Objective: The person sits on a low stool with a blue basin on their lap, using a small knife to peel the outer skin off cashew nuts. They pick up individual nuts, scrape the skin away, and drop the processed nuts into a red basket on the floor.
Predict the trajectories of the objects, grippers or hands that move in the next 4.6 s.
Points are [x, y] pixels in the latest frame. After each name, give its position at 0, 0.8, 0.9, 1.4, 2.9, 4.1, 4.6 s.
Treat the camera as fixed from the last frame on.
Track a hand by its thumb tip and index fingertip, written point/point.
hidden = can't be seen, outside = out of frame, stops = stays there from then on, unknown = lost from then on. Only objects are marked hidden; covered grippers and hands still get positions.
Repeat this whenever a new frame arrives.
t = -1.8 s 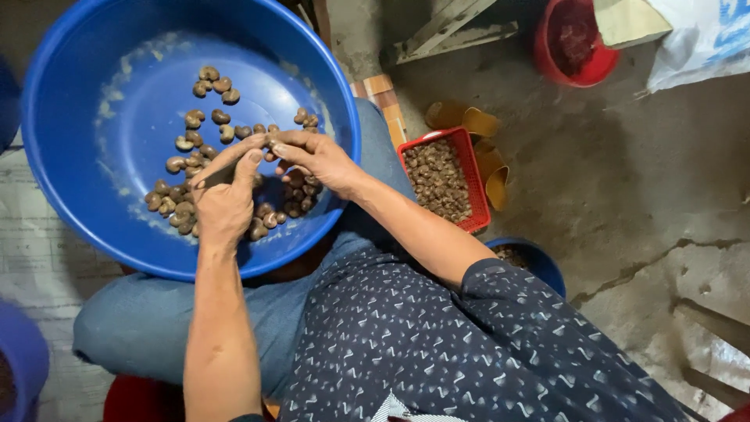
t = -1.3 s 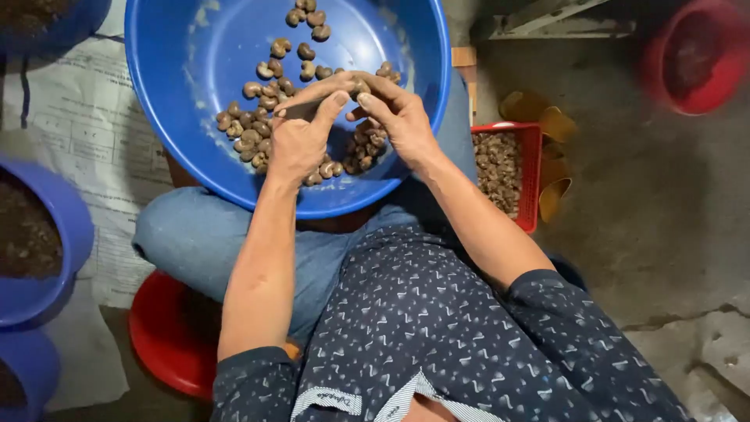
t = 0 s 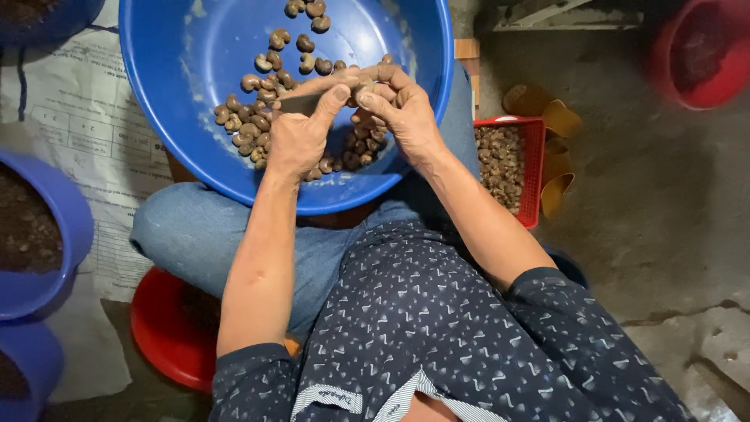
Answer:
small dark knife: [305, 104] [280, 91] [275, 86] [242, 85] [289, 91] [305, 95] [305, 97]
brown cashew nut: [362, 93] [491, 85] [511, 97] hidden hidden hidden hidden
left hand: [346, 88]/[353, 79] [313, 71]/[321, 62] [302, 67]/[311, 57] [276, 67]/[281, 50] [327, 73]/[327, 61] [335, 85]/[342, 74] [338, 89]/[344, 72]
right hand: [362, 101]/[363, 75] [495, 82]/[485, 78] [518, 91]/[507, 88] [515, 115]/[522, 101] [356, 80]/[349, 66] [358, 84]/[348, 64] [364, 78]/[352, 54]

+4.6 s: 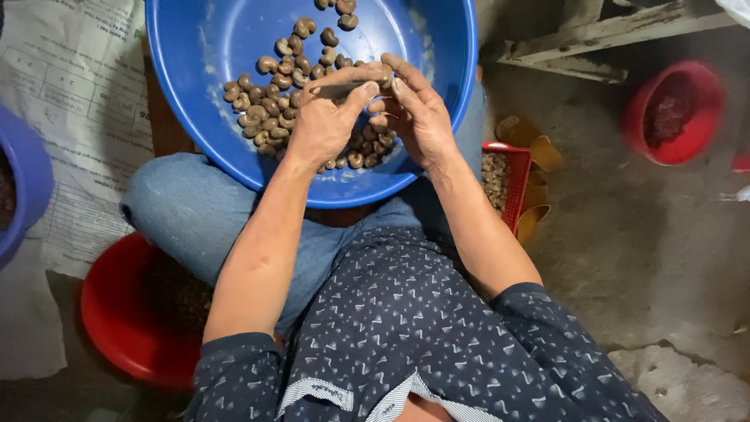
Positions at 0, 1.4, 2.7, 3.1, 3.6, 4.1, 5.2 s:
small dark knife: [340, 90] [336, 87] [337, 86] [344, 92] [339, 90] [341, 91] [312, 75]
brown cashew nut: [386, 80] [379, 90] [383, 80] [387, 86] [391, 82] [393, 82] [491, 83]
left hand: [375, 89]/[382, 74] [370, 85]/[376, 73] [375, 82]/[382, 70] [379, 88]/[385, 75] [377, 87]/[382, 75] [381, 89]/[386, 75] [345, 66]/[346, 54]
right hand: [397, 83]/[386, 58] [380, 98]/[379, 64] [394, 85]/[380, 68] [388, 90]/[374, 67] [389, 94]/[390, 65] [396, 90]/[395, 65] [484, 97]/[490, 66]

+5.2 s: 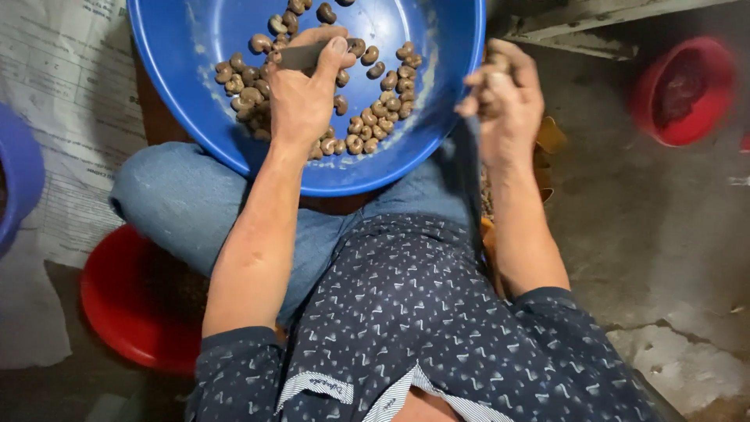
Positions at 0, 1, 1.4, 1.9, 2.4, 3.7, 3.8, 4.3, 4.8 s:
small dark knife: [305, 56] [318, 59] [331, 50] [356, 40] [352, 49] [322, 71] stops
left hand: [341, 46]/[342, 33] [348, 55]/[353, 43] [350, 50]/[356, 36] [381, 45]/[390, 33] [376, 52]/[388, 39] [363, 71]/[365, 66] [366, 70]/[369, 66] [361, 62]/[362, 57] [362, 64]/[364, 58]
right hand: [489, 79]/[497, 45] [410, 88]/[403, 66] [404, 87]/[394, 74] [384, 53]/[378, 44] [382, 64]/[379, 47] [354, 88]/[371, 53] [360, 87]/[376, 51] [373, 81]/[380, 47] [371, 81]/[377, 61]

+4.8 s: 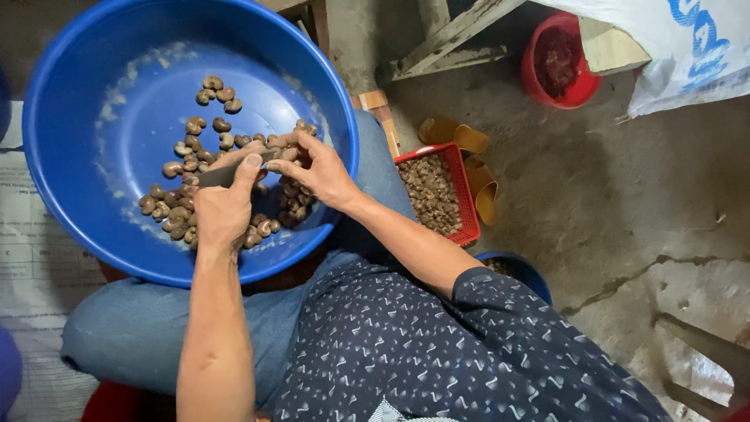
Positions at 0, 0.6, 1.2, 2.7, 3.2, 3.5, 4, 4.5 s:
small dark knife: [223, 175] [223, 175] [228, 178] [194, 168] [192, 165] [199, 167] [226, 169] [231, 172]
left hand: [255, 155]/[258, 149] [255, 154]/[256, 145] [257, 152]/[261, 143] [220, 147]/[216, 134] [221, 137]/[222, 128] [225, 139]/[231, 131] [257, 152]/[259, 143] [262, 154]/[267, 145]
right hand: [276, 162]/[276, 144] [275, 161]/[275, 152] [283, 148]/[276, 148] [297, 162]/[280, 148] [257, 187]/[251, 181] [263, 159]/[261, 150] [276, 152]/[267, 133] [272, 160]/[266, 135]

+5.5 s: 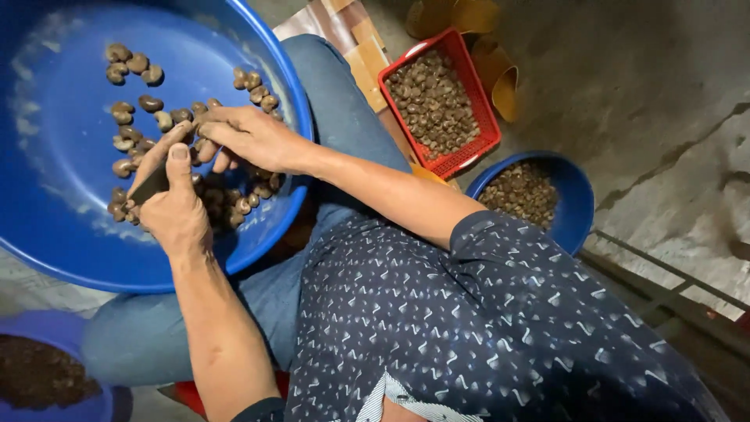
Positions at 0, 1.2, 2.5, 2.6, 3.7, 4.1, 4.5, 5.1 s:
small dark knife: [157, 179] [112, 193] [95, 191] [98, 193] [135, 181] [131, 177] [144, 163] [139, 167]
brown cashew nut: [197, 127] [284, 68] hidden hidden hidden hidden hidden hidden
brown cashew nut: hidden hidden hidden hidden [181, 137] [178, 130] [186, 125] [196, 117]
left hand: [181, 148]/[179, 133] [127, 161]/[123, 143] [109, 158]/[109, 142] [110, 154]/[116, 141] [155, 152]/[161, 136] [149, 152]/[146, 132] [154, 150]/[154, 130] [149, 155]/[153, 137]
right hand: [210, 130]/[195, 136] [287, 62]/[275, 62] [223, 178]/[220, 177] [226, 180]/[210, 173] [183, 150]/[176, 123] [186, 131]/[175, 123] [192, 137]/[179, 115] [202, 131]/[186, 111]

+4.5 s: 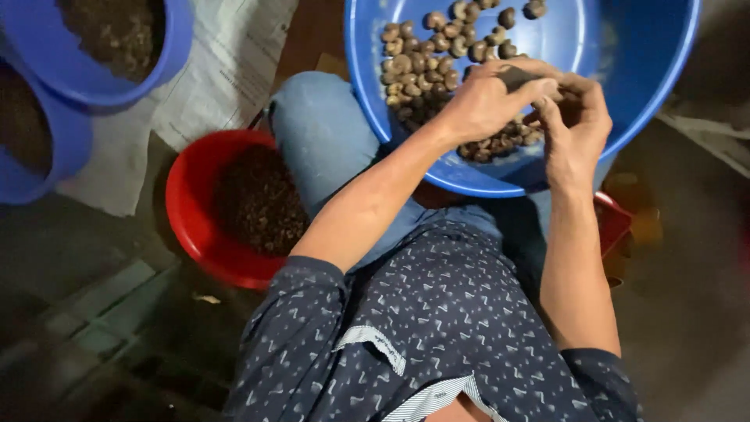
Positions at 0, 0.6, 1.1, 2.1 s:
right hand: [540, 101]/[558, 84] [539, 104]/[560, 86] [546, 106]/[568, 82] [633, 185]/[647, 172]

